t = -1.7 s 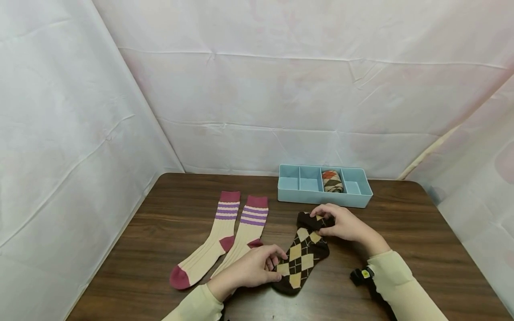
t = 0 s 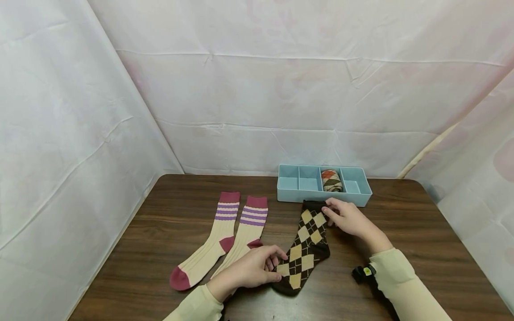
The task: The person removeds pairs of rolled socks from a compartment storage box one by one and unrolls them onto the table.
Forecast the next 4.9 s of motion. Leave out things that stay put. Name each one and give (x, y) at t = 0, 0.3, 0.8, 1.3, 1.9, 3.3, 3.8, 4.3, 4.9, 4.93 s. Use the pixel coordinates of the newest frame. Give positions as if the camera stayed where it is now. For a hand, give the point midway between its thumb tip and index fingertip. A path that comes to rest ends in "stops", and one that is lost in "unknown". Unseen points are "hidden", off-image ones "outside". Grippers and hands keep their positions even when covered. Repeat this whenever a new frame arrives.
dark brown argyle sock: (307, 247) (307, 247) (307, 248) (310, 251) (310, 252) (293, 242) (277, 245) stops
left hand: (284, 272) (284, 272) (286, 276) (289, 281) (289, 284) (276, 276) (256, 275) (256, 279) stops
right hand: (323, 209) (327, 214) (319, 218) (319, 220) (320, 220) (310, 209) (291, 213) (290, 218) stops

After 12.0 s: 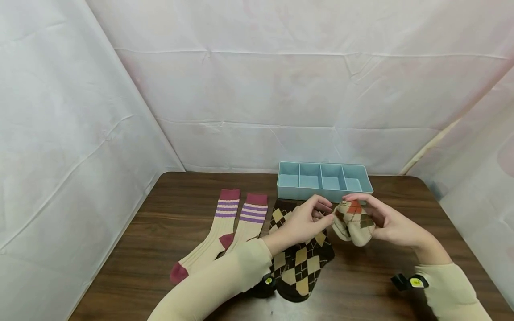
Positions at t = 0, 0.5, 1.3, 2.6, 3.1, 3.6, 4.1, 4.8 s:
beige and orange argyle sock: (353, 220) (352, 222) (361, 232) (367, 248) (372, 253) (371, 259) (371, 260) (375, 259)
left hand: (333, 213) (337, 219) (346, 234) (356, 252) (359, 263) (363, 271) (362, 270) (363, 275)
right hand: (360, 217) (360, 218) (370, 236) (371, 243) (378, 234) (377, 241) (375, 244) (383, 234)

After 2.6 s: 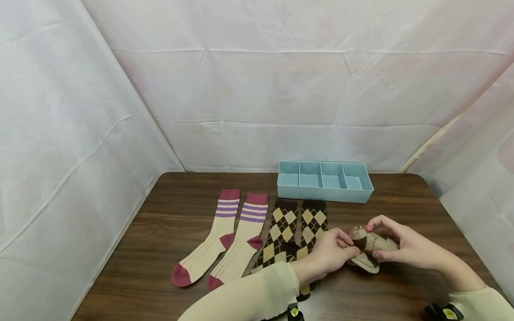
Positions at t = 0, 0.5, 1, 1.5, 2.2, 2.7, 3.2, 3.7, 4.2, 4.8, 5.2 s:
beige and orange argyle sock: (369, 246) (373, 251) (372, 258) (372, 258) (377, 257) (377, 257) (378, 256) (381, 257) (380, 257) (384, 256) (386, 260)
left hand: (357, 250) (361, 262) (365, 270) (364, 269) (364, 274) (363, 274) (363, 277) (365, 284) (365, 281) (368, 288) (372, 294)
right hand: (372, 242) (379, 232) (378, 240) (376, 242) (384, 232) (383, 234) (384, 228) (387, 219) (385, 226) (388, 208) (391, 211)

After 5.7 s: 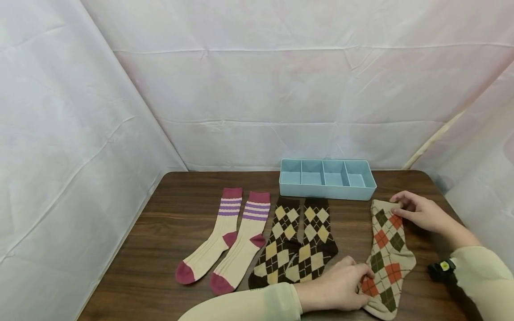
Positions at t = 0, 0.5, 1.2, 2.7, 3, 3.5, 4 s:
beige and orange argyle sock: (389, 258) (392, 260) (391, 261) (386, 256) (366, 251) (350, 251) (349, 255)
left hand: (376, 294) (378, 297) (379, 305) (378, 293) (353, 286) (330, 282) (328, 287)
right hand: (394, 207) (397, 210) (399, 217) (399, 206) (382, 200) (358, 204) (356, 212)

